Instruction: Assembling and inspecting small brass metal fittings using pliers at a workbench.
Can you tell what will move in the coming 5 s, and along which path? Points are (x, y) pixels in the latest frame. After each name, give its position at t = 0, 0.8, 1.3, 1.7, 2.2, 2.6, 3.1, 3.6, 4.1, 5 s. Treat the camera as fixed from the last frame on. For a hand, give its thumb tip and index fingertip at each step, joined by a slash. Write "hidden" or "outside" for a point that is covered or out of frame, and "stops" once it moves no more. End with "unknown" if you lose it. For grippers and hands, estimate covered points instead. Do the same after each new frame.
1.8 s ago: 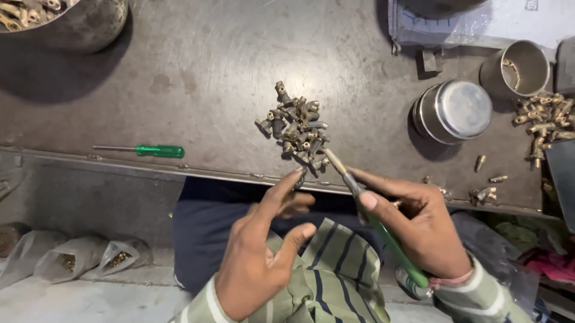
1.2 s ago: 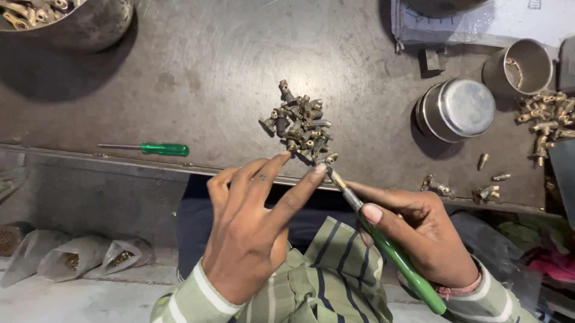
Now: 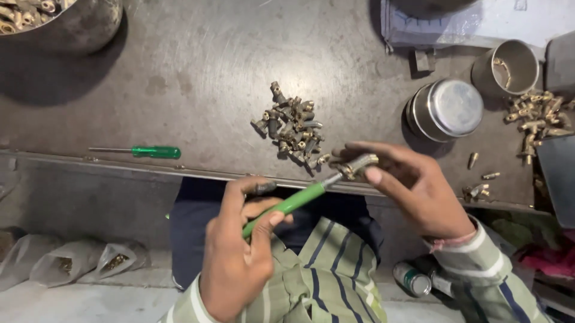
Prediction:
green-handled screwdriver tool: (289, 205) (301, 209) (309, 205) (299, 206) (291, 214) (295, 212) (292, 206) (299, 215) (302, 211) (313, 218)
brass valve fitting: (358, 165) (358, 168) (365, 165) (360, 162) (357, 182) (354, 180) (352, 171) (353, 172) (352, 168) (395, 139)
left hand: (275, 216)/(271, 186) (292, 218)/(287, 193) (303, 212)/(299, 186) (292, 211)/(283, 182) (283, 223)/(276, 192) (281, 218)/(273, 189) (265, 218)/(280, 199) (284, 219)/(277, 195) (303, 217)/(299, 192) (303, 209)/(311, 183)
right hand: (374, 175)/(357, 152) (370, 169)/(358, 158) (384, 161)/(373, 152) (377, 163)/(361, 150) (372, 179)/(361, 168) (365, 183)/(354, 174) (366, 162)/(349, 148) (365, 175)/(352, 161) (365, 165)/(356, 157) (427, 133)/(409, 121)

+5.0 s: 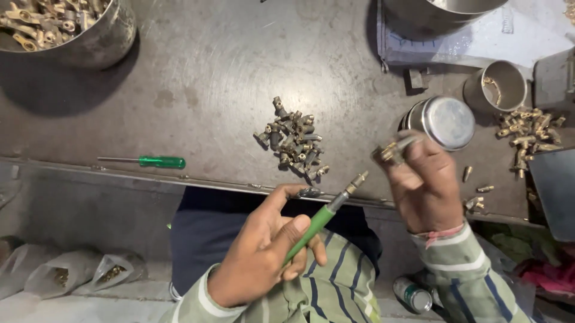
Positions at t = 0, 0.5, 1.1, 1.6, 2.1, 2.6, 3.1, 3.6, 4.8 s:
green-handled screwdriver tool: (314, 224) (299, 212) (291, 209) (249, 212) (283, 212) (293, 215) (259, 231) (307, 214) (382, 254)
brass valve fitting: (394, 150) (350, 176) hidden hidden hidden hidden hidden hidden hidden
brass valve fitting: (317, 173) (317, 173) (317, 173) (317, 173) (337, 168) (331, 178) (294, 196) hidden hidden
left hand: (304, 215)/(313, 191) (308, 216)/(300, 182) (293, 214)/(277, 177) (248, 225)/(224, 186) (279, 221)/(261, 185) (287, 217)/(280, 184) (259, 231)/(245, 202) (311, 222)/(282, 175) (293, 225)/(325, 180)
right hand: (424, 145)/(407, 132) (365, 176)/(356, 167) (511, 4)/(515, 4) (330, 155)/(335, 142) (344, 171)/(342, 158) (340, 185)/(337, 169) (331, 183)/(326, 165) (352, 184)/(339, 175) (358, 207)/(336, 190)

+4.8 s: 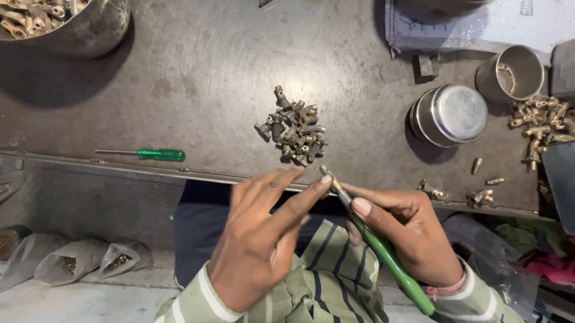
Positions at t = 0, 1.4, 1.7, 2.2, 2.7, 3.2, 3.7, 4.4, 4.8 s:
green-handled screwdriver tool: (385, 253) (287, 209) (287, 212) (295, 210) (288, 201) (309, 212) (315, 218) (302, 198) (286, 204)
brass valve fitting: hidden (342, 178) (332, 183) (342, 174) (335, 170) (347, 173) (387, 152) (414, 102) hidden
left hand: (293, 224)/(326, 179) (280, 213)/(269, 172) (272, 218)/(269, 177) (287, 215)/(280, 180) (273, 209)/(279, 185) (298, 216)/(295, 189) (304, 217)/(303, 183) (301, 207)/(285, 167) (282, 222)/(267, 178)
right hand: (360, 205)/(338, 187) (357, 173)/(348, 151) (350, 177)/(340, 164) (355, 171)/(344, 160) (344, 169)/(336, 162) (360, 172)/(349, 163) (403, 151)/(387, 144) (426, 101)/(422, 91) (457, 8)/(456, 1)

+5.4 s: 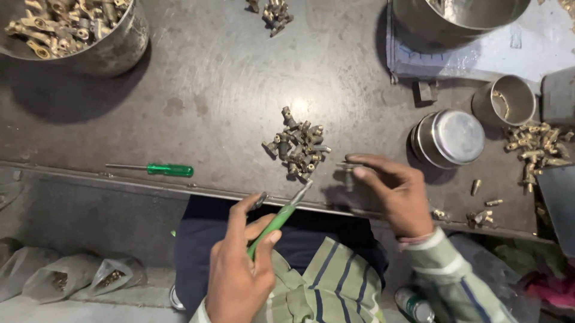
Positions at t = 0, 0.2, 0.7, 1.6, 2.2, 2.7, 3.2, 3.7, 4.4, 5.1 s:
green-handled screwdriver tool: (277, 223) (307, 217) (299, 234) (312, 228) (391, 275) (403, 281) (337, 220) (319, 217) (313, 219) (319, 226)
brass valve fitting: (350, 170) (363, 186) (340, 203) (378, 207) hidden hidden (378, 207) (367, 186) (359, 190) (370, 188)
left hand: (271, 231)/(255, 191) (300, 225)/(287, 185) (292, 241)/(291, 197) (306, 233)/(283, 192) (308, 248)/(319, 197) (285, 245)/(336, 199) (335, 242)/(302, 190) (297, 233)/(309, 208) (291, 234)/(296, 210) (311, 239)/(310, 210)
right hand: (356, 172)/(352, 159) (373, 193)/(367, 173) (361, 212)/(345, 198) (370, 183)/(354, 173) (367, 234)/(351, 210) (377, 232)/(352, 213) (354, 195)/(341, 185) (388, 175)/(374, 164) (369, 190)/(358, 178) (381, 184)/(375, 176)

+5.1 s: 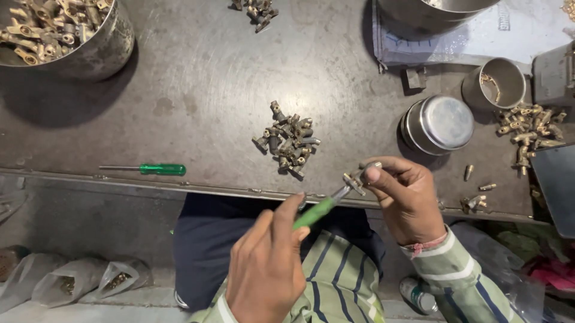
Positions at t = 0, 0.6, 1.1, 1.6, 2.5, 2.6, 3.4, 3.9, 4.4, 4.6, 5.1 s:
green-handled screwdriver tool: (310, 217) (308, 219) (297, 210) (274, 210) (266, 206) (280, 200) (250, 232) (298, 225) (283, 223) (271, 238) (279, 235)
brass valve fitting: (361, 178) (374, 183) (369, 174) hidden hidden hidden hidden hidden hidden hidden hidden
brass valve fitting: (309, 141) (309, 141) (309, 141) (309, 141) (334, 149) (341, 155) (287, 200) (341, 172) (332, 192) (319, 203) (325, 207)
left hand: (303, 229)/(301, 201) (300, 227)/(289, 192) (291, 223)/(277, 182) (272, 222)/(252, 190) (262, 213)/(243, 184) (271, 210)/(254, 182) (250, 239)/(237, 219) (287, 230)/(280, 206) (277, 233)/(265, 210) (272, 242)/(257, 213) (273, 242)/(264, 215)
right hand: (374, 174)/(367, 166) (383, 174)/(362, 163) (380, 167)/(374, 159) (459, 67)/(447, 70) (345, 148)/(338, 144) (352, 153)/(343, 147) (339, 164)/(324, 168) (356, 172)/(345, 158) (347, 176)/(337, 173) (330, 190)/(321, 186) (331, 215)/(322, 200)

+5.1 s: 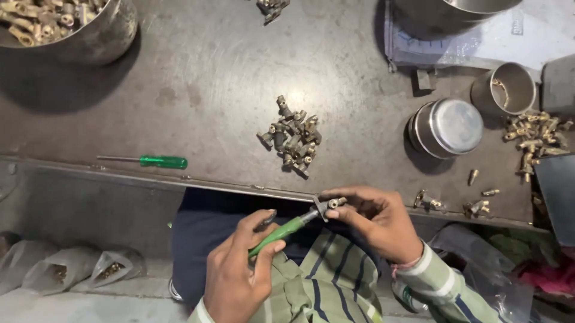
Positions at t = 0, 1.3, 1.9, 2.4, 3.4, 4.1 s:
green-handled screwdriver tool: (281, 233) (283, 225) (270, 231) (289, 225) (283, 233) (244, 220)
brass valve fitting: (329, 205) (331, 204) (311, 202) (335, 202) (333, 213) (348, 176)
left hand: (274, 239)/(266, 212) (273, 237)/(267, 216) (265, 237)/(252, 210) (283, 235)/(276, 212) (275, 237)/(267, 211) (247, 225)/(228, 201)
right hand: (334, 213)/(325, 198) (337, 215)/(330, 201) (344, 200)/(337, 177) (345, 207)/(337, 195) (343, 217)/(337, 203) (331, 137)/(332, 126)

